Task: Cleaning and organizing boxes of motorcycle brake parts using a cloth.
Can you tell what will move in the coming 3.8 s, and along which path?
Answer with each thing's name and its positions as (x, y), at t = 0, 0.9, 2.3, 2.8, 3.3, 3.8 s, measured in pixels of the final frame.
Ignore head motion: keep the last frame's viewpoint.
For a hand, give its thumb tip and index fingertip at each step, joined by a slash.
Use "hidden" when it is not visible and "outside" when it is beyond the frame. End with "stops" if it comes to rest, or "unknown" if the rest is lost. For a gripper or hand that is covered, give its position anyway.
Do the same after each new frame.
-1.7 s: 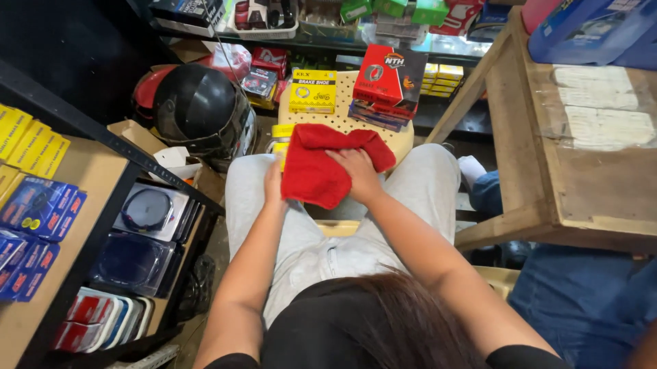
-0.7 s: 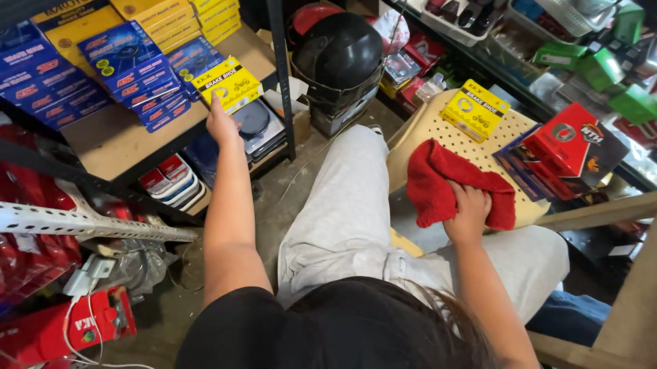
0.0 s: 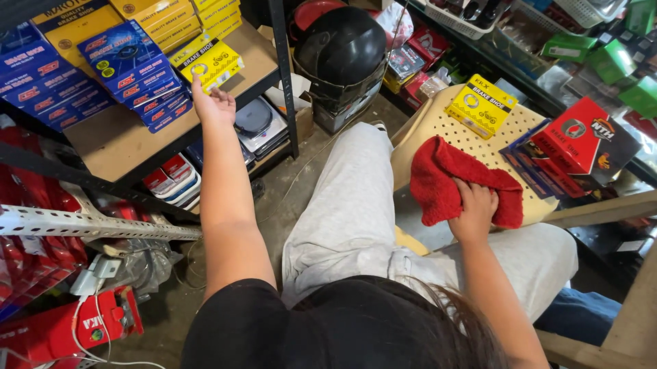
red cloth: (457, 182) (455, 178) (452, 180) (458, 188) (479, 188) (485, 192)
yellow brake shoe box: (208, 64) (196, 51) (203, 48) stops
yellow brake shoe box: (480, 106) (480, 106) (480, 106) (477, 110) (459, 136) (471, 144)
left hand: (191, 71)/(209, 86) (176, 74)/(196, 75) (353, 81)/(352, 75) (454, 145)/(463, 119) (425, 182)/(443, 164) (433, 162)/(430, 145)
right hand: (448, 198)/(454, 177) (447, 195)/(455, 177) (442, 197)/(450, 176) (439, 195)/(453, 175) (463, 183)/(468, 176) (467, 189)/(485, 178)

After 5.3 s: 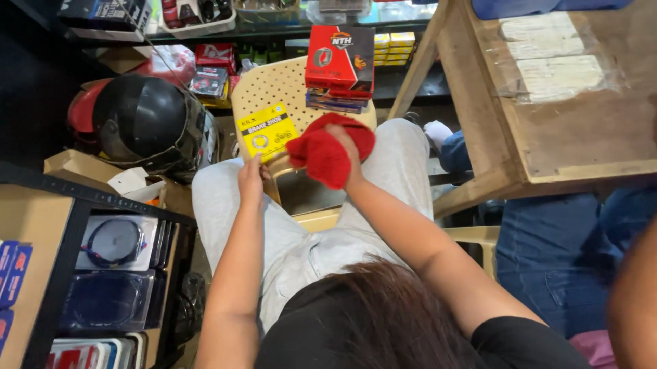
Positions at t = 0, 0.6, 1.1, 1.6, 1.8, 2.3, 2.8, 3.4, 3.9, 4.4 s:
red cloth: (328, 150) (309, 159) (306, 137) (340, 142) (328, 149) (295, 152) (287, 188) (311, 155) (334, 141) (334, 150)
yellow brake shoe box: (268, 133) (288, 143) (281, 144) (302, 152) (297, 154) (265, 138) (286, 144) (283, 147) (282, 152) (279, 157)
left hand: (255, 153)/(262, 162) (283, 167)/(285, 175) (282, 162)/(286, 170) (286, 166)/(290, 173) (283, 167)/(289, 174) (266, 159)/(277, 165) (264, 150)/(271, 158) (270, 158)/(280, 162) (283, 166)/(284, 170) (282, 163)/(278, 170)
right hand: (317, 147)/(317, 132) (293, 175)/(286, 145) (301, 151)/(288, 120) (314, 148)/(300, 130) (318, 153)/(297, 135) (297, 170)/(270, 138) (285, 186)/(266, 177) (304, 145)/(301, 123) (308, 165)/(299, 153) (302, 168)/(307, 164)

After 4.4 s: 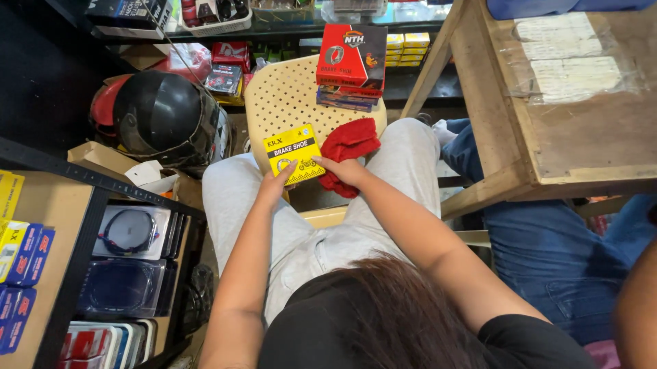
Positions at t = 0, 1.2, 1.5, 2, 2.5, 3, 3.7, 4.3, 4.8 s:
left hand: (297, 161)/(293, 168) (288, 160)/(289, 169) (296, 170)/(292, 168) (295, 169)/(293, 170) (300, 168)/(298, 176) (301, 172)/(299, 177) stops
right hand: (316, 165)/(322, 162) (310, 169)/(321, 159) (310, 170)/(325, 159) (312, 178)/(322, 171) (312, 180)/(324, 187) (307, 180)/(320, 175) (308, 180)/(321, 179) (310, 181)/(326, 187) (311, 181)/(326, 189)

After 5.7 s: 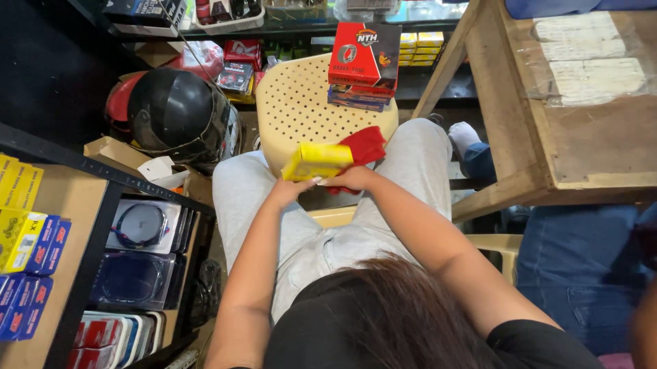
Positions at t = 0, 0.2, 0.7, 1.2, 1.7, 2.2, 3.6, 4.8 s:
left hand: (316, 182)/(307, 172) (315, 173)/(311, 177) (316, 178)/(312, 179) stops
right hand: (320, 184)/(331, 179) (321, 182)/(335, 187) (322, 187)/(331, 179) (324, 184)/(328, 169) (320, 182)/(328, 163) (321, 187)/(334, 175) stops

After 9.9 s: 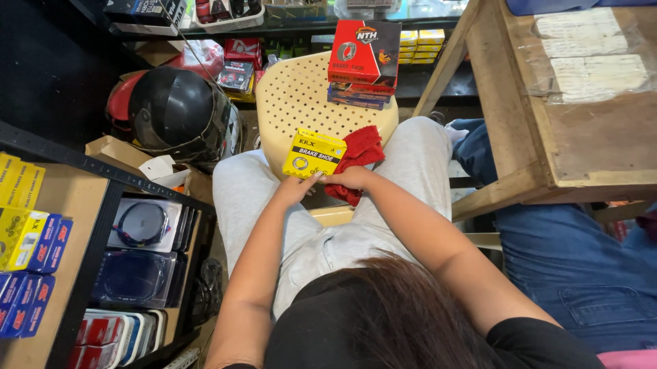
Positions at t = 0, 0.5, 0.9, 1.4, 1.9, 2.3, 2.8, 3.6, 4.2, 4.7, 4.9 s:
red cloth: (359, 153) (363, 147) (359, 152) (359, 153) (359, 154) (355, 155) (358, 149) (355, 153) (359, 147) (358, 177) (341, 185)
yellow brake shoe box: (314, 155) (317, 160) (313, 155) (314, 156) (314, 156) (312, 155) (314, 160) (311, 144) (310, 144) (297, 144) (296, 148)
left hand: (320, 174)/(316, 181) (321, 173)/(315, 172) (320, 173)/(318, 179) (320, 173)/(317, 180) (320, 174)/(317, 180) (323, 175)/(316, 177) (321, 174)/(316, 177) (282, 152)/(295, 161) (291, 158)/(291, 152) (267, 153)/(294, 150) (277, 153)/(290, 151)
right hand: (322, 183)/(336, 182) (321, 178)/(333, 175) (322, 181)/(337, 183) (323, 183)/(337, 185) (322, 182)/(338, 187) (320, 183)/(337, 188) (322, 183)/(331, 176) (312, 168)/(326, 169) (317, 173)/(323, 162) (323, 145)/(334, 146) (310, 158)/(325, 148)

